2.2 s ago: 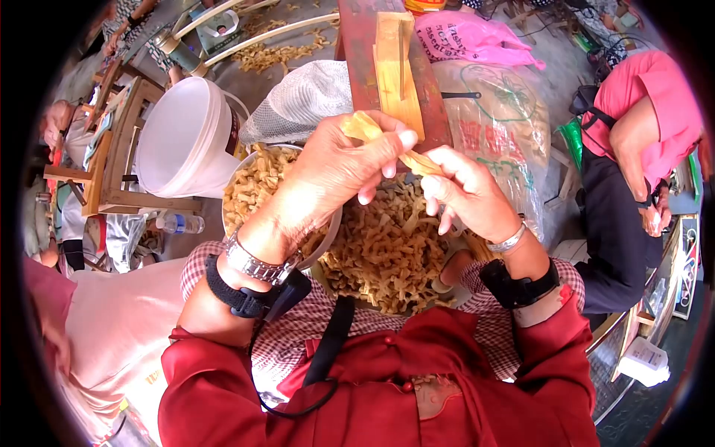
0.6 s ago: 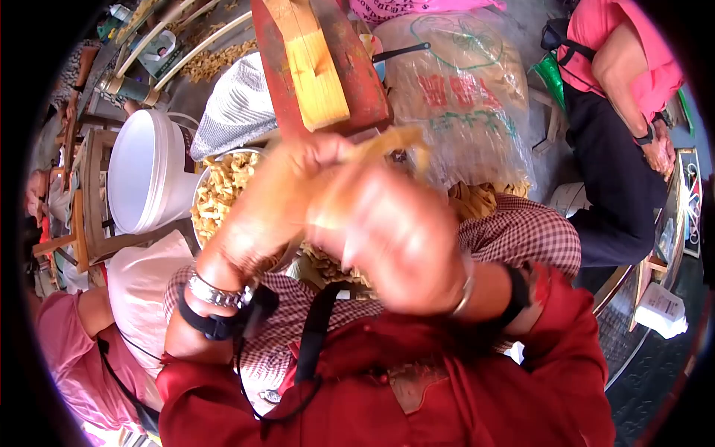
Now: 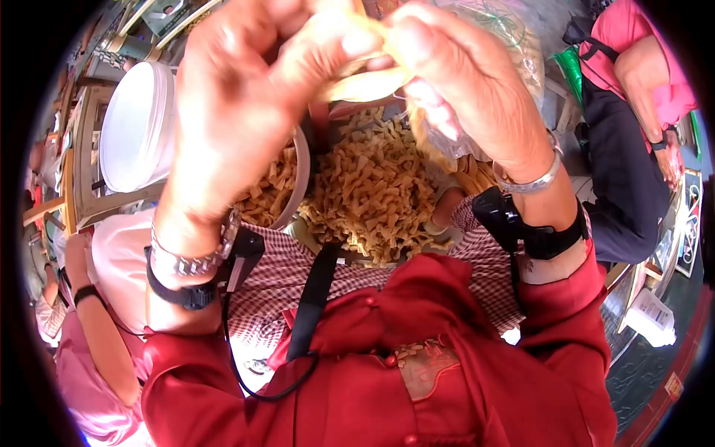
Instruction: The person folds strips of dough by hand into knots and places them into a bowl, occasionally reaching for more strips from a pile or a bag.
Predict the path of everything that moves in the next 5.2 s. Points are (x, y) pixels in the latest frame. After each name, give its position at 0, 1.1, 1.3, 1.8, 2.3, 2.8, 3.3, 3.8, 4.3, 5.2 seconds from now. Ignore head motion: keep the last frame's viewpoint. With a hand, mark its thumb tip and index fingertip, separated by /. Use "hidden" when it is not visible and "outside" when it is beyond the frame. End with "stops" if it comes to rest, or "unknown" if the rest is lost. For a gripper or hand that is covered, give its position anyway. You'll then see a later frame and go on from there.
long yellow dough strip: (374, 78) (361, 53) (363, 62) (340, 42) outside (261, 265) (400, 126) (374, 122) (390, 105) (356, 86)
left hand: (340, 33)/(338, 26) outside/(331, 0) (334, 25)/(351, 67) outside/(275, 10) outside (384, 117)/(366, 176) (382, 130)/(382, 135) (341, 99)/(343, 77) (361, 89)/(425, 39) (377, 54)/(410, 52)
right hand: (390, 33)/(369, 42) (436, 60)/(434, 83) (408, 81)/(402, 84) (415, 60)/(415, 90) outside/(409, 17) (306, 259)/(322, 233) (427, 64)/(398, 72) (388, 79)/(372, 98) (439, 71)/(388, 55) (384, 85)/(377, 62)

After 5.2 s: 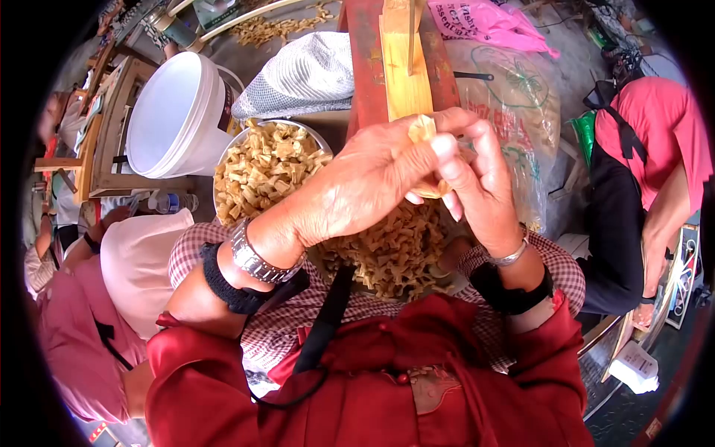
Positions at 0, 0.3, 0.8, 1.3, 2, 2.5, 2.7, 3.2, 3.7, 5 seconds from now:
long yellow dough strip: (425, 151) (426, 191) (398, 160) (391, 134) (436, 29) (344, 213) (434, 231) (435, 173) (430, 171) (389, 155)
left hand: (458, 139)/(470, 131) (442, 138)/(472, 174) (392, 98)/(435, 153) (441, 153)/(427, 157) (399, 9)/(398, 20) (419, 179)/(380, 189) (448, 204)/(430, 243) (432, 159)/(421, 138) (434, 138)/(442, 122) (371, 80)/(423, 137)
right hand: (446, 156)/(439, 130) (485, 169)/(449, 139) (445, 181)/(430, 170) (425, 172)/(414, 184) (477, 45)/(475, 60) (380, 228)/(394, 213) (334, 330)/(353, 313) (463, 135)/(435, 139) (444, 169)/(435, 153) (454, 174)/(442, 171)

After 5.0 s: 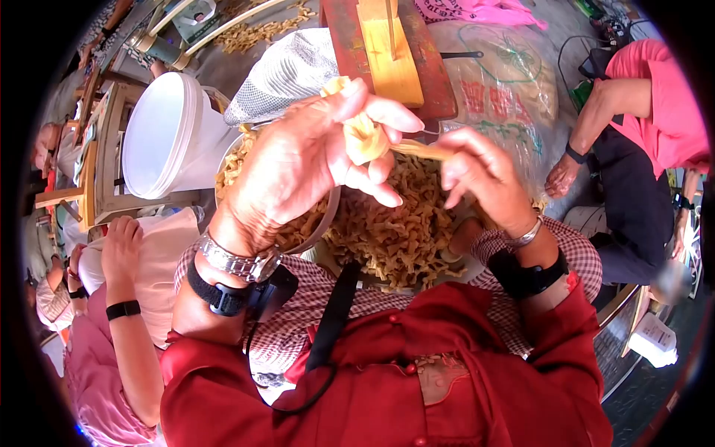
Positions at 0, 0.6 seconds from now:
long yellow dough strip: (378, 142) (352, 127)
left hand: (345, 68)/(409, 119) (410, 134)/(400, 130)
right hand: (449, 154)/(437, 153) (418, 152)/(405, 152)

